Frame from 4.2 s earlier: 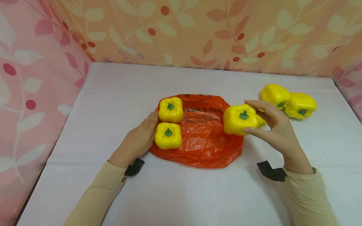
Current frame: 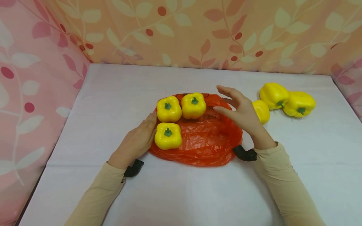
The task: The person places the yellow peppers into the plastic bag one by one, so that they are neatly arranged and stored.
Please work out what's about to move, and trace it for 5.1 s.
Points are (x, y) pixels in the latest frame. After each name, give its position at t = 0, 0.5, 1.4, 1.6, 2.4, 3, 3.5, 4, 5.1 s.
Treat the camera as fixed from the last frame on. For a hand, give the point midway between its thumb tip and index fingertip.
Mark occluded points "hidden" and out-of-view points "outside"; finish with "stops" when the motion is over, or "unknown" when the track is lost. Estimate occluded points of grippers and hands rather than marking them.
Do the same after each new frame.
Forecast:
yellow bell pepper: (260, 112) (260, 112) (260, 112) (260, 112) (255, 116) (254, 119) (259, 125) (259, 122) (243, 109)
right hand: (216, 97) (247, 94) (264, 96) (264, 97) (260, 106) (258, 113) (262, 120) (261, 119) (247, 107)

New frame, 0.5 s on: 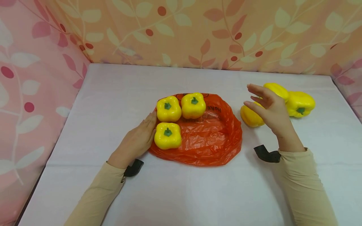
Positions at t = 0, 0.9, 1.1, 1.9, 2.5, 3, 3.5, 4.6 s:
yellow bell pepper: (252, 115) (252, 115) (252, 115) (254, 116) (254, 119) (259, 125) (259, 122) (242, 109)
right hand: (246, 94) (264, 96) (263, 97) (260, 106) (258, 113) (262, 120) (261, 119) (247, 107)

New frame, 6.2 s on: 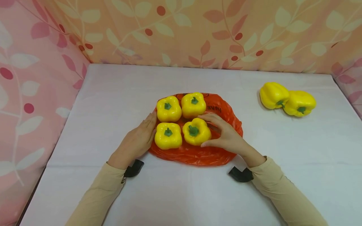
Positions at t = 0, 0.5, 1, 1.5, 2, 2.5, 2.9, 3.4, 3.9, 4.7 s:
right hand: (198, 132) (203, 133) (198, 133) (198, 133) (199, 133) (197, 135) (198, 135) (208, 127) (232, 117) (281, 104)

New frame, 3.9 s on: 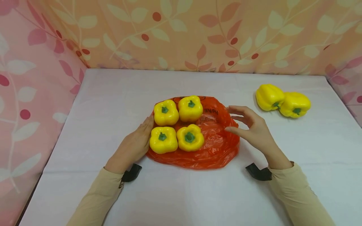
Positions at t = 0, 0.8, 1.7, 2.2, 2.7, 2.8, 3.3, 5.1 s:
yellow bell pepper: (295, 105) (295, 105) (295, 105) (295, 105) (296, 105) (295, 105) (297, 103) (307, 94)
right hand: (228, 119) (276, 106) (304, 102) (310, 102) (302, 102) (302, 102) (304, 99) (320, 88)

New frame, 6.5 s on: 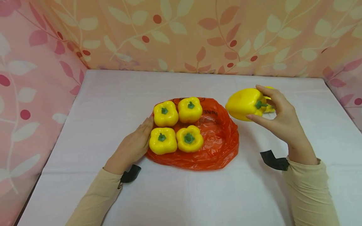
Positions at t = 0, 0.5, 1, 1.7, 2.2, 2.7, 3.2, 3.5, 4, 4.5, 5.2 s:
yellow bell pepper: (246, 105) (229, 107) (219, 111) (213, 113) stops
right hand: (253, 102) (234, 105) (219, 109) (213, 111) (214, 110) (213, 110) (214, 110) (215, 108) (225, 106) (238, 102) (262, 93)

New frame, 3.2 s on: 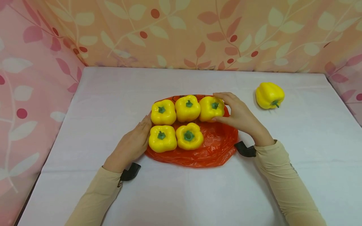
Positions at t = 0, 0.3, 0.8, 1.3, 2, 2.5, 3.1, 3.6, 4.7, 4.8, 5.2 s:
yellow bell pepper: (270, 95) (270, 95) (270, 95) (270, 95) (270, 95) (270, 95) (270, 95) (270, 96) (273, 87) (273, 86) (267, 85)
right hand: (213, 107) (214, 106) (225, 103) (238, 99) (262, 90) (279, 87) (279, 92) (276, 96) (277, 90) (277, 89) (273, 88)

